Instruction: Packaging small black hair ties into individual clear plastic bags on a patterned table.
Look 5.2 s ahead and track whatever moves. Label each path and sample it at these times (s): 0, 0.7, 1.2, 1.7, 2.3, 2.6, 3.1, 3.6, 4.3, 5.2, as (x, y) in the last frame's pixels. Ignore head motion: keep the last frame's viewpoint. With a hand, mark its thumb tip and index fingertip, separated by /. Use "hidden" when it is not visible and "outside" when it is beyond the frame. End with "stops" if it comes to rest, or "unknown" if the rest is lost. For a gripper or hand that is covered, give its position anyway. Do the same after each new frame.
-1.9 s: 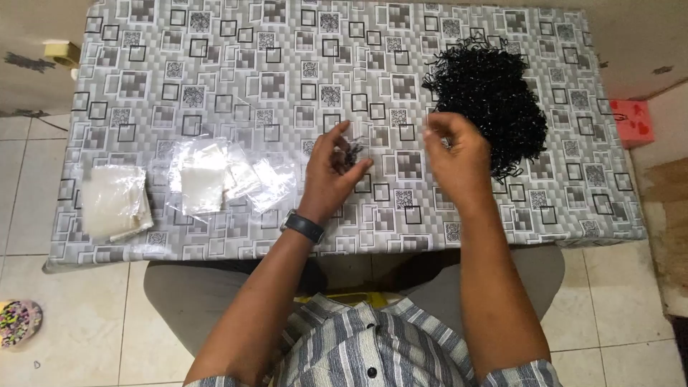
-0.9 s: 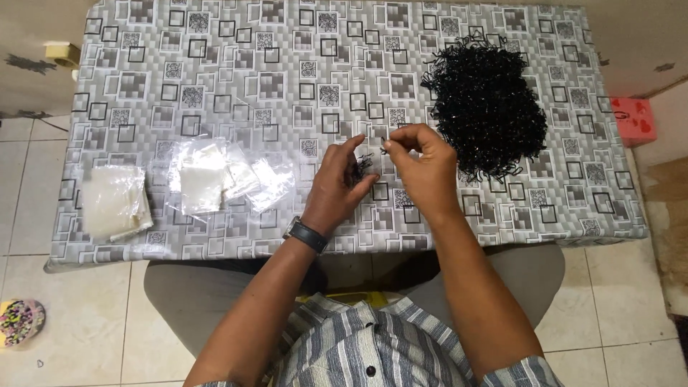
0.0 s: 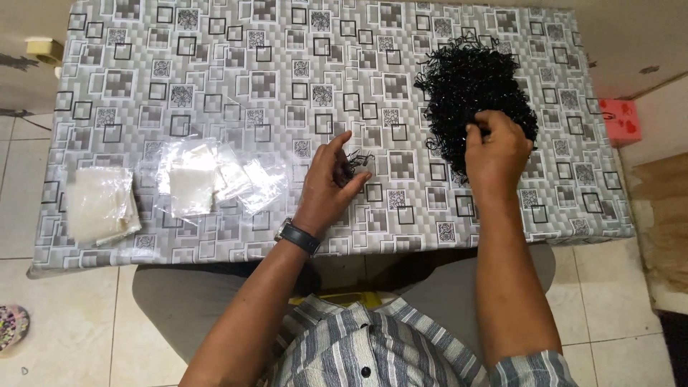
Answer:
small clear bag of black hair ties: (351, 164) (352, 164) (353, 165) (349, 164) (358, 159) (344, 146) (351, 150) (355, 158) stops
small pinch of black hair ties: hidden (418, 135) (363, 147) (361, 151) (371, 150) hidden hidden hidden hidden hidden
left hand: (368, 175)/(346, 131) (369, 176)/(347, 131) (367, 176)/(350, 132) (360, 178)/(354, 138) (364, 167)/(363, 140) (355, 157)/(349, 134) (360, 163)/(351, 138) (364, 170)/(358, 150) (368, 177)/(364, 155) (366, 176)/(363, 150)
right hand: (471, 129)/(476, 120) (423, 138)/(424, 124) (375, 146)/(362, 138) (372, 142)/(360, 139) (389, 143)/(371, 125) (370, 195)/(367, 183) (422, 153)/(423, 154) (436, 142)/(439, 138) (392, 139)/(396, 131) (413, 143)/(403, 127)

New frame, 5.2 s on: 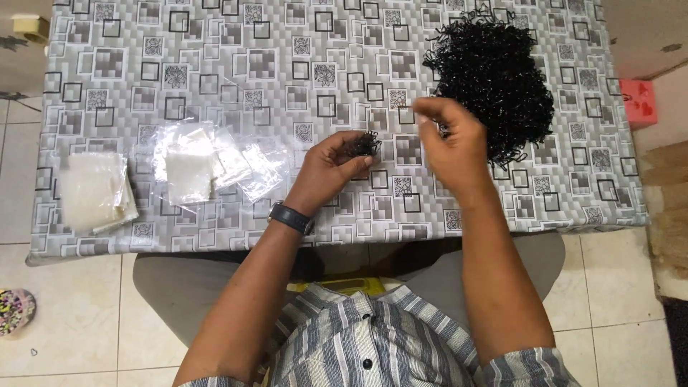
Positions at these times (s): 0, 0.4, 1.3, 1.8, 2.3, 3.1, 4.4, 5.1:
small clear bag of black hair ties: (360, 147) (363, 148) (368, 151) (367, 151) (363, 146) (360, 147) (365, 148) (350, 135)
left hand: (371, 161)/(368, 134) (379, 169)/(367, 124) (376, 162)/(374, 140) (373, 165)/(374, 139) (374, 163)/(371, 134) (372, 158)/(368, 130) (368, 152)/(370, 143) (348, 136)/(352, 127)
right hand: (422, 126)/(412, 108) (371, 172)/(372, 154) (413, 129)/(417, 119) (385, 133)/(376, 125) (399, 130)/(375, 111) (409, 128)/(389, 105) (389, 135)/(378, 122) (374, 161)/(373, 158)

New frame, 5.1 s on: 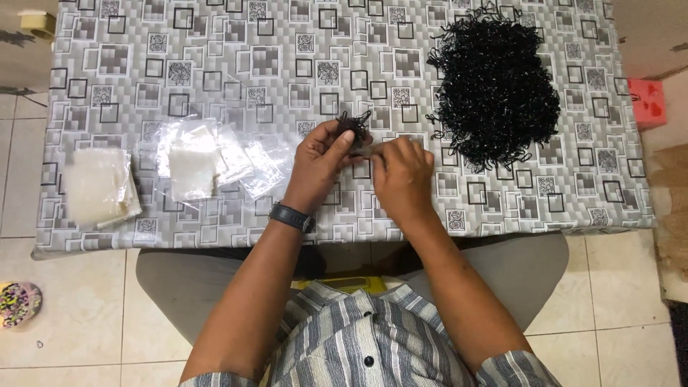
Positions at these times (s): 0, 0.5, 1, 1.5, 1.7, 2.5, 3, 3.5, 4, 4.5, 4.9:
small clear bag of black hair ties: (354, 132) (357, 132) (351, 130) (355, 136) (360, 139) (363, 142) (361, 137) (274, 48) outside outside outside
left hand: (352, 133)/(356, 125) (355, 138)/(355, 125) (352, 136)/(352, 121) (363, 147)/(361, 127) (365, 151)/(363, 131) (368, 156)/(367, 132) (368, 152)/(364, 127) (287, 52)/(281, 48) (224, 1)/outside (267, 30)/(241, 5) (295, 32)/(264, 1)
right hand: (377, 159)/(377, 155) (369, 162)/(375, 146) (363, 167)/(369, 155) (405, 126)/(399, 126) (379, 120)/(380, 117) (387, 120)/(385, 131) (393, 117)/(382, 106) (400, 149)/(401, 134) stops

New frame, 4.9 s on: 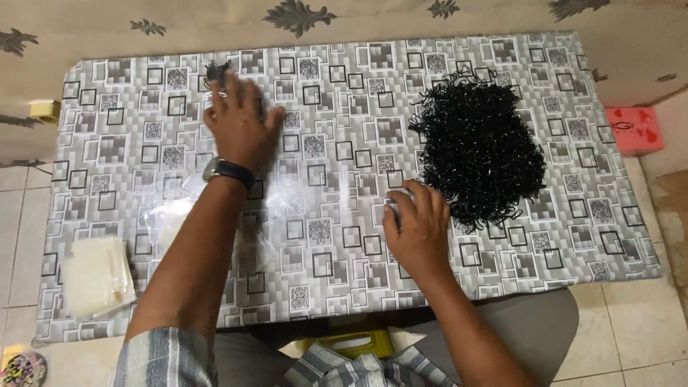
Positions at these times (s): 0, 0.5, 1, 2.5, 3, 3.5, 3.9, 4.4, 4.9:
left hand: (282, 109)/(252, 84) (289, 190)/(286, 163) (216, 259)/(213, 254) (351, 209)/(351, 204) (350, 212)/(355, 197) (354, 222)/(364, 198) (352, 218)/(366, 199) (359, 225)/(359, 194) (353, 222)/(353, 198)
right hand: (389, 209)/(390, 198) (397, 207)/(411, 184) (390, 213)/(409, 188) (369, 224)/(362, 218) (361, 211)/(362, 222) (360, 218)/(365, 213) (365, 215)/(381, 214) (373, 214)/(373, 212) (369, 214)/(372, 216)

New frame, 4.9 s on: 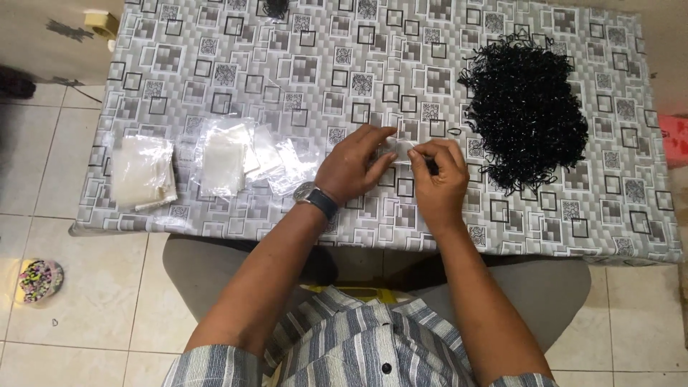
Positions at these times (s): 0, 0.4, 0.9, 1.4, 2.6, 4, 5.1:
small empty clear plastic bag: (400, 152) (397, 156) (411, 155) (420, 167) (409, 162) (390, 172) (391, 171)
left hand: (395, 155)/(398, 131) (391, 156)/(389, 142) (400, 159)/(408, 139) (402, 170)/(422, 149) (401, 173)/(418, 136) (401, 180)/(388, 134) (396, 172)/(382, 131)
right hand: (412, 148)/(415, 150) (412, 155)/(414, 156) (417, 159)/(420, 160) (410, 171)/(413, 169) (416, 170)/(404, 152) (490, 136)/(494, 130) (420, 143)/(418, 138)

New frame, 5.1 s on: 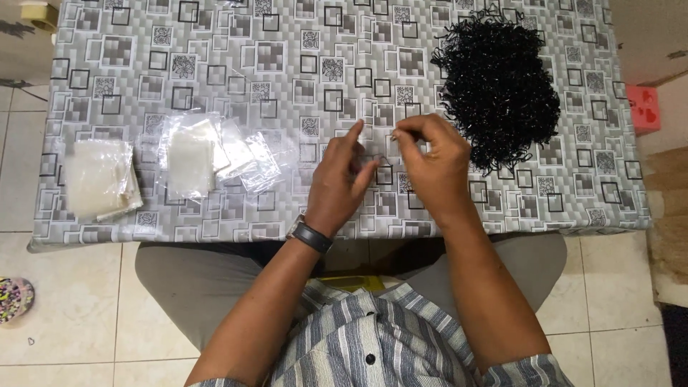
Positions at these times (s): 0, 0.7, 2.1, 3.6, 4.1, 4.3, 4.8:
small empty clear plastic bag: (371, 161) (380, 163) (380, 155) (344, 150) stops
left hand: (376, 163)/(360, 121) (380, 166)/(375, 168) (361, 150)/(368, 122) (354, 157)/(333, 121) stops
right hand: (399, 131)/(397, 126) (390, 158)/(391, 156) (380, 167)/(370, 160) unknown

